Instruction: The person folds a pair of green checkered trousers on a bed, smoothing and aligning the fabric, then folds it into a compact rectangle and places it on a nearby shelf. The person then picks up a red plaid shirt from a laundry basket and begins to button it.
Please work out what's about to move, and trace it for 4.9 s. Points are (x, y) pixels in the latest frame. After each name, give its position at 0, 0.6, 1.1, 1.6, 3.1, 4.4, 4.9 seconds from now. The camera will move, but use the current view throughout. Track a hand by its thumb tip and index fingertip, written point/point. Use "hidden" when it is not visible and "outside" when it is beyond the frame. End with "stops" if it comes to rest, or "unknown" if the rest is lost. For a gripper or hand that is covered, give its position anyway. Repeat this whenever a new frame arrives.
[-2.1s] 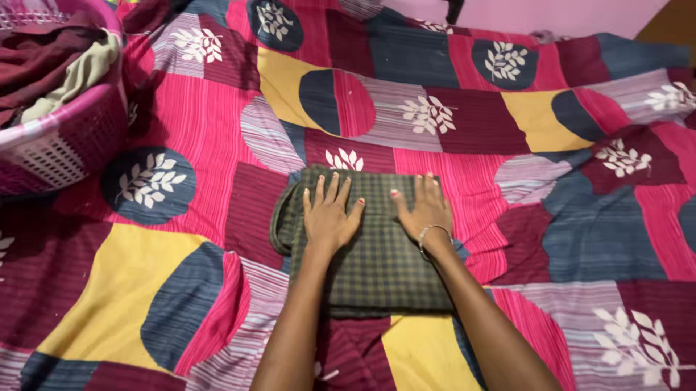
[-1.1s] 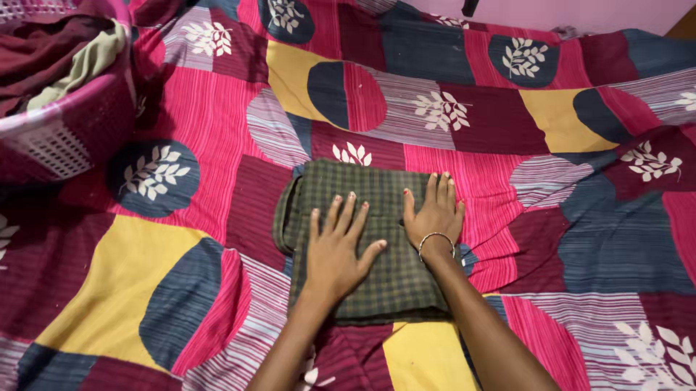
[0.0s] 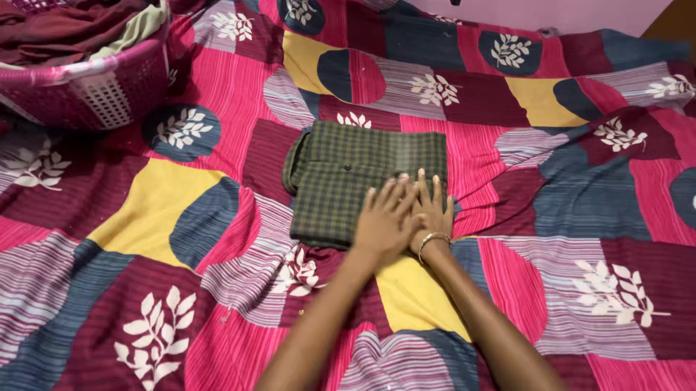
green checkered garment: (365, 185) (365, 185) (365, 185) (365, 185) (315, 122) (357, 202) (357, 202)
left hand: (421, 215)/(411, 182) (325, 203)/(287, 180) (315, 199)/(285, 194) (409, 238)/(384, 185) (271, 114)/(280, 109) (360, 165)/(348, 137) (351, 173)/(339, 144)
right hand: (400, 208)/(409, 176) (402, 202)/(409, 174) (404, 201)/(411, 173) (446, 190)/(462, 181) (383, 115)/(382, 94) (381, 161)/(381, 137) (392, 158)/(403, 139)

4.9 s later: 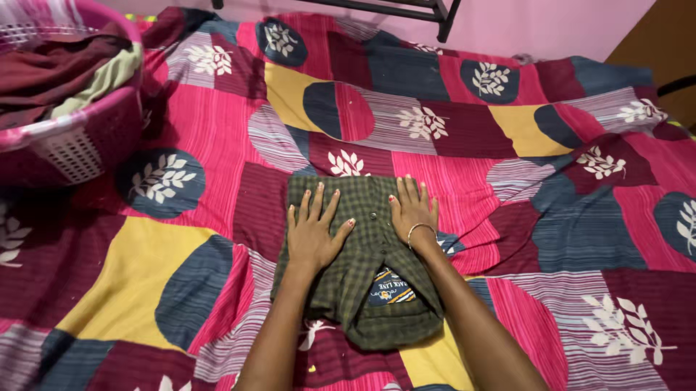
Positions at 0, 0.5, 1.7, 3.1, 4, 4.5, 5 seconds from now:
left hand: (351, 224)/(336, 192) (341, 264)/(329, 223) (362, 265)/(350, 234) (372, 189)/(364, 188) (366, 196)/(363, 197) (363, 194)/(362, 192) (371, 200)/(361, 197)
right hand: (392, 201)/(401, 179) (416, 276)/(420, 241) (423, 258)/(422, 239) (382, 186)/(382, 182) (372, 188)/(371, 183) (378, 194)/(383, 187) (381, 197)/(372, 193)

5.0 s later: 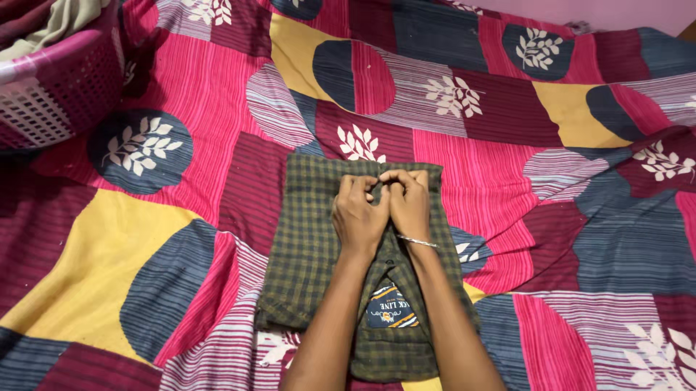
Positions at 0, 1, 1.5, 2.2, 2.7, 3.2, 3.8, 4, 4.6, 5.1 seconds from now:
green checkered garment: (367, 258) (364, 260) (360, 260) (359, 264) (359, 264) (359, 264) (360, 261) (357, 263) (363, 257) (362, 214)
left hand: (385, 187)/(373, 182) (385, 190)/(379, 176) (385, 192)/(381, 179) (385, 199)/(377, 165) (353, 234)/(341, 189) (306, 249)/(270, 224) (291, 240)/(274, 239) (297, 239)/(284, 234) (301, 214)/(309, 215) (288, 187)/(304, 180)
right hand: (396, 183)/(386, 177) (377, 159)/(385, 157) (382, 161)/(395, 143) (418, 183)/(428, 158) (372, 220)/(386, 182) (440, 255)/(462, 227) (421, 265)/(436, 244) (406, 272)/(415, 248) (429, 253)/(427, 243) (434, 200)/(421, 203)

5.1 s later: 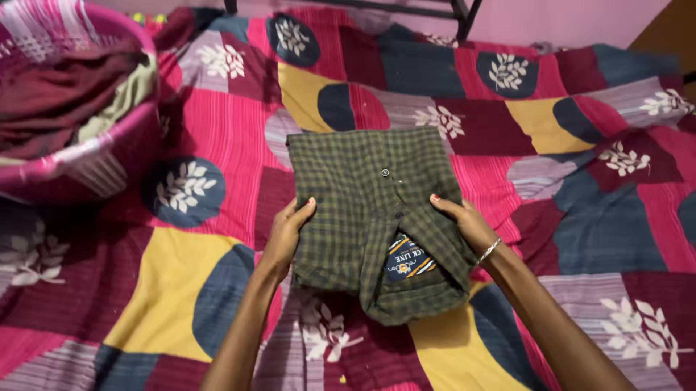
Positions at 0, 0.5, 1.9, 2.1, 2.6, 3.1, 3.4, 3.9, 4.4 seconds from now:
green checkered garment: (375, 217) (365, 175) (366, 33) (338, 15) outside (320, 9) (313, 1) outside outside
left hand: (312, 201)/(323, 194) (299, 161)/(310, 155) (277, 20)/(286, 33) (262, 1)/outside outside outside (299, 24)/outside (281, 25)/outside (312, 77)/(296, 31)
right hand: (434, 199)/(423, 203) (423, 160)/(413, 162) (435, 38)/(426, 49) (406, 31)/(406, 45) (377, 12)/(381, 9) (370, 3)/outside (351, 5)/outside (337, 37)/(351, 6) (335, 57)/(343, 27)

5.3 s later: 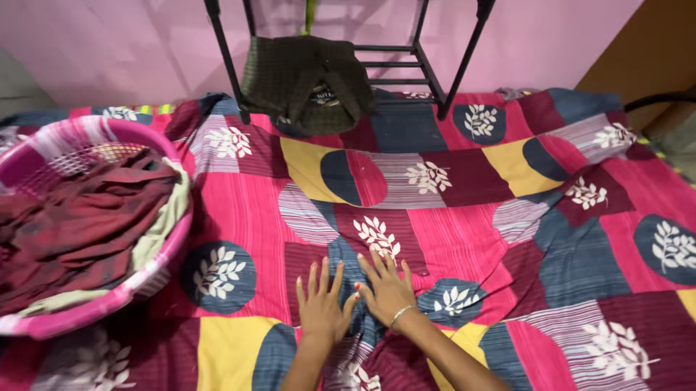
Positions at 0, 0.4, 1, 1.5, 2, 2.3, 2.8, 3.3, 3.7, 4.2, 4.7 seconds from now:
left hand: (356, 296)/(340, 260) (351, 312)/(334, 281) (349, 312)/(333, 282) (352, 313)/(335, 283) (349, 315)/(332, 285) (347, 317)/(330, 286) (289, 292)/(274, 260) (177, 257)/(144, 230) (196, 276)/(146, 246) (206, 277)/(153, 247) (203, 268)/(152, 244)
right hand: (358, 285)/(360, 254) (368, 306)/(373, 278) (367, 304)/(372, 276) (369, 304)/(374, 276) (365, 306)/(371, 278) (364, 305)/(371, 277) (288, 281)/(295, 250) (172, 252)/(173, 218) (152, 222)/(167, 181) (179, 219)/(188, 205) (184, 209)/(188, 198)

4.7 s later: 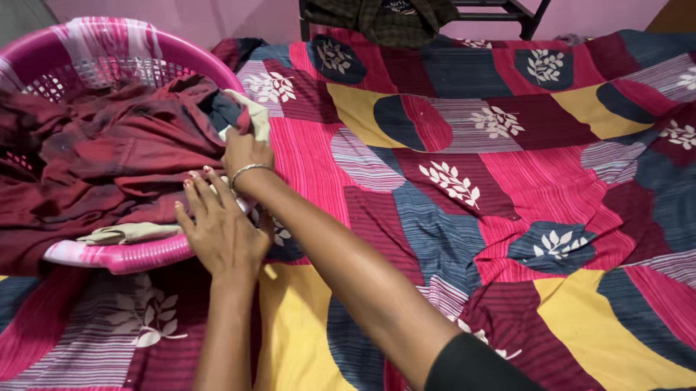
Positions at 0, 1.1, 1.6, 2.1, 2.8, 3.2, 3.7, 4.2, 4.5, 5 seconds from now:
red plaid shirt: (114, 161) (448, 183) (537, 231) (547, 249) (609, 258) (578, 259) (611, 274) (581, 284) (659, 313) (613, 325)
left hand: (266, 206)/(206, 169) (319, 174)/(318, 159) (491, 196)/(489, 180) (465, 240)/(458, 217) (505, 281)/(518, 252) (597, 281)/(617, 241) (579, 268)/(565, 249) (560, 290)/(552, 281) (533, 291)/(537, 288) (547, 304)/(532, 315)
right hand: (228, 150)/(232, 138) (553, 173)/(562, 156) (651, 187)/(667, 170) (579, 229)/(602, 215) (556, 241)/(556, 224) (566, 245)/(579, 245) (580, 236)/(595, 231) (590, 261)/(591, 238) (624, 290)/(645, 249) (599, 374)/(587, 338)

